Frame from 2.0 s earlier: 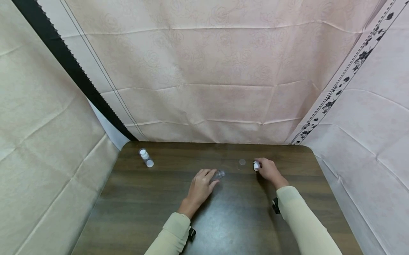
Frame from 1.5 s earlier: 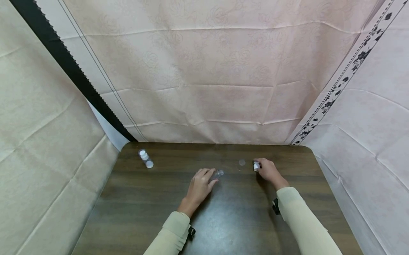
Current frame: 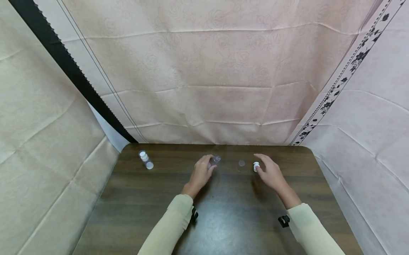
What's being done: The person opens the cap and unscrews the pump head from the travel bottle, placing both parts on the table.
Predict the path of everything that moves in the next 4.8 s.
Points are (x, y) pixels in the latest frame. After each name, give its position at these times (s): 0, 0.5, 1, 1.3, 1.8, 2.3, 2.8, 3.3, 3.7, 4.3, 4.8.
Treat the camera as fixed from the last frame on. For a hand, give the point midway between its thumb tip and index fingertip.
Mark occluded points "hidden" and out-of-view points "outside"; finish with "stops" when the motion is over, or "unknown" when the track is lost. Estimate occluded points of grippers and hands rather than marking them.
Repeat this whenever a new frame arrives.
left hand: (214, 161) (215, 159) (216, 160) (217, 162) (216, 162) (214, 161) (205, 162) unknown
right hand: (254, 160) (242, 174) (238, 183) (238, 186) (238, 186) (235, 178) (228, 175) (220, 173) (216, 174) (210, 176) (209, 177)

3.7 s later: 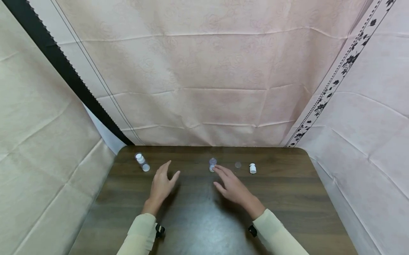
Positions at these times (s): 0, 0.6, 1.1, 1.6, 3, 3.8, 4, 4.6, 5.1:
clear travel bottle: (144, 165) (144, 165) (144, 165) (144, 165) (143, 164) (148, 167) (150, 168) (160, 169) (171, 171)
white pump head: (140, 158) (140, 158) (140, 158) (140, 158) (140, 159) (150, 160) (152, 159) (164, 161) (177, 163)
clear plastic cap: (139, 157) (139, 157) (139, 157) (139, 157) (139, 157) (149, 158) (152, 157) (164, 158) (179, 161)
left hand: (173, 166) (150, 170) (139, 168) (139, 162) (143, 162) (151, 164) (154, 164) (163, 166) (175, 168)
right hand: (212, 175) (207, 177) (205, 179) (202, 180) unknown

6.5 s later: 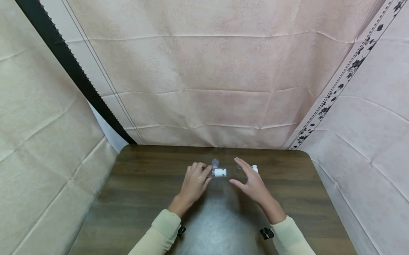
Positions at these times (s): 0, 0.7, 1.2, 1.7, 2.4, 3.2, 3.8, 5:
clear travel bottle: (210, 174) (219, 176) (221, 176) (222, 176) (222, 178) (223, 180) (222, 183) (211, 181)
white pump head: (220, 173) (229, 176) (230, 176) (232, 176) (231, 177) (233, 180) (232, 182) (221, 178)
clear plastic cap: (223, 173) (233, 176) (234, 176) (236, 176) (235, 177) (236, 180) (237, 182) (242, 175)
left hand: (211, 172) (219, 174) (220, 174) (221, 174) (222, 176) (222, 181) (222, 183) (213, 181)
right hand: (231, 170) (224, 174) (226, 176) (228, 175) (227, 176) (229, 179) (229, 181) (237, 176)

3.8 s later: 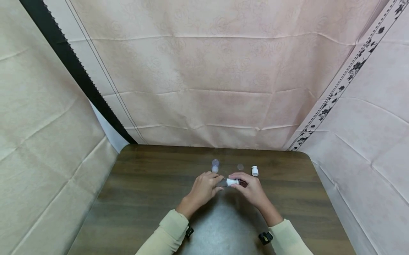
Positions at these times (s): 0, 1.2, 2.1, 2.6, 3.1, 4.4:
clear travel bottle: (222, 183) (211, 181) stops
white pump head: (233, 182) (222, 179) stops
left hand: (222, 183) (213, 181) stops
right hand: (229, 182) (237, 176) (239, 179) (238, 181) stops

